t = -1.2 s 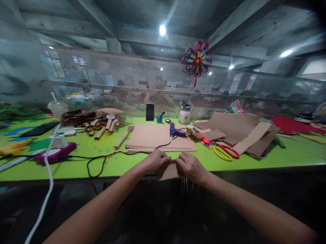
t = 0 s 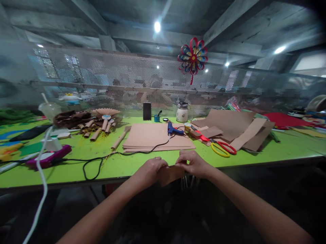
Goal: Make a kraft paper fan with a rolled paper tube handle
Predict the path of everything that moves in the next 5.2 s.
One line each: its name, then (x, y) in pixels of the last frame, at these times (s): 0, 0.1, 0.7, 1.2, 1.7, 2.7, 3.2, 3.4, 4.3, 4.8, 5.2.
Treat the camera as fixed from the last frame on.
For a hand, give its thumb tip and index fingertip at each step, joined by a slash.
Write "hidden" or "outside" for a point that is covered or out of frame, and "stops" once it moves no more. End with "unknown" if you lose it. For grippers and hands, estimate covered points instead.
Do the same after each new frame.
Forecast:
small kraft paper sheet: (171, 175) (171, 175) (171, 174) (165, 174) (163, 150) (167, 162) stops
left hand: (163, 169)/(167, 170) (162, 169)/(165, 171) (159, 170)/(166, 171) (160, 165)/(158, 169) (157, 149)/(156, 154) (161, 164)/(161, 167) (162, 164)/(161, 166) (162, 164)/(160, 166) (162, 165)/(161, 167) (157, 167)/(164, 169) (152, 170)/(161, 171)
right hand: (177, 164)/(177, 167) (177, 166)/(177, 168) (175, 166)/(175, 169) (174, 163)/(175, 166) (175, 148)/(171, 152) (174, 164)/(173, 165) (175, 164)/(174, 165) (175, 164)/(174, 164) (175, 165)/(174, 165) (177, 165)/(169, 168) (186, 167)/(173, 168)

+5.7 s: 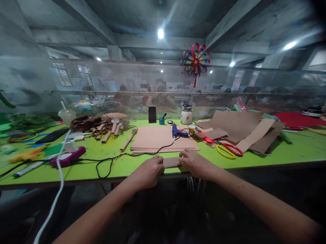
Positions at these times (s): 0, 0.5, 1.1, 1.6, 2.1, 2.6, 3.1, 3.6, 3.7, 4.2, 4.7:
small kraft paper sheet: (171, 163) (171, 162) (170, 170) stops
left hand: (160, 169)/(163, 174) (166, 165)/(166, 168) (165, 163)/(166, 164) (169, 163)/(168, 165) (165, 163)/(165, 167) (160, 168)/(162, 169) (161, 167)/(163, 168) (165, 165)/(164, 166) (165, 165)/(164, 166) (167, 169)/(166, 169) (160, 170)/(163, 173)
right hand: (186, 165)/(179, 165) (178, 165)/(175, 166) (175, 163)/(173, 164) (175, 163)/(173, 165) (178, 165)/(176, 167) (183, 166)/(179, 168) (178, 168)/(180, 169) (177, 164)/(178, 163) (177, 163)/(179, 164) (177, 167)/(177, 167) (180, 170)/(182, 171)

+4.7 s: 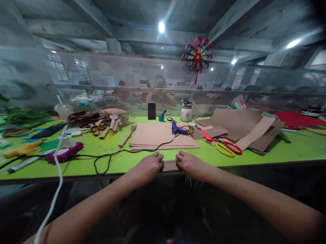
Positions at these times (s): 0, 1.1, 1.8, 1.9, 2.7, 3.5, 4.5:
left hand: (159, 167)/(161, 170) (166, 160)/(164, 161) (164, 165)/(163, 170) (163, 164)/(163, 168) (164, 166)/(169, 169) (161, 164)/(167, 167) (169, 165)/(168, 168)
right hand: (179, 167)/(181, 168) (176, 160)/(174, 156) (173, 165)/(172, 168) (175, 164)/(172, 167) (175, 166)/(172, 169) (179, 163)/(175, 165) (177, 165)/(175, 168)

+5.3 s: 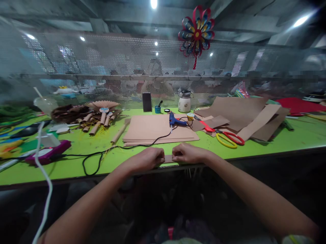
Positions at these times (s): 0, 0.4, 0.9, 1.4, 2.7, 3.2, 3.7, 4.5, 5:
left hand: (164, 159)/(162, 162) (164, 159)/(162, 161) (164, 159)/(161, 162) (163, 160)/(160, 161) (162, 163)/(168, 164) (154, 166)/(164, 165) (150, 167)/(162, 165) (166, 162)/(165, 165) (162, 159)/(164, 160)
right hand: (176, 160)/(176, 161) (176, 160)/(175, 161) (177, 160)/(175, 160) (176, 160)/(175, 160) (178, 161)/(170, 163) (184, 167)/(175, 164) (190, 167)/(179, 163) (179, 162)/(177, 163) (177, 159)/(174, 161)

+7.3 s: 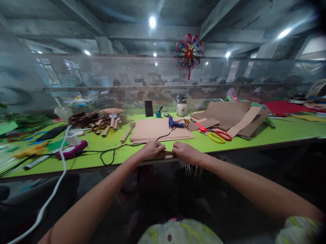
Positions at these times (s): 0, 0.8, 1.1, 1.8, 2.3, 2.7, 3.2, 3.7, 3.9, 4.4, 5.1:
small kraft paper sheet: (169, 155) (168, 154) (169, 154) (168, 156) (168, 157) (167, 155) (167, 148) (167, 154) stops
left hand: (165, 148)/(163, 155) (170, 149)/(161, 155) (171, 150)/(165, 156) (164, 155)/(165, 158) (166, 156)/(164, 159) (163, 154)/(161, 158) (161, 146)/(163, 148) (163, 155)/(162, 158) (165, 155)/(166, 157) (165, 154)/(164, 156) (165, 155)/(161, 156)
right hand: (176, 153)/(175, 154) (173, 151)/(171, 153) (171, 152)/(171, 151) (174, 154)/(172, 154) (174, 155)/(171, 156) (174, 152)/(171, 154) (173, 146)/(170, 148) (174, 156)/(169, 157) (172, 155)/(170, 157) (175, 153)/(172, 156) (175, 154)/(173, 155)

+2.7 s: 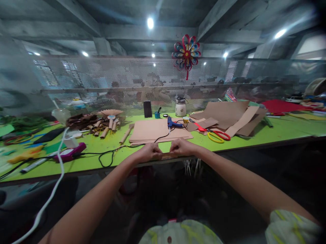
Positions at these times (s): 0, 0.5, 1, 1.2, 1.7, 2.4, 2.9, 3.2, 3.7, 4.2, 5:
small kraft paper sheet: (166, 156) (166, 148) (167, 155) (167, 155) (168, 155) (167, 155) (167, 154) (167, 155) (166, 156) stops
left hand: (163, 155)/(161, 159) (160, 147)/(162, 148) (162, 156)/(162, 159) (164, 155)/(165, 158) (164, 155)/(164, 156) (164, 155)/(161, 156) (162, 155)/(162, 156) (161, 155)/(161, 157) (157, 157)/(168, 156) (155, 162)/(163, 157) (151, 164)/(157, 161)
right hand: (174, 152)/(171, 155) (173, 147)/(169, 148) (174, 156)/(169, 158) (172, 156)/(170, 158) (174, 154)/(172, 157) (175, 154)/(172, 155) (174, 155)/(172, 156) (174, 154)/(172, 156) (175, 154)/(168, 158) (180, 157)/(171, 158) (183, 160)/(173, 157)

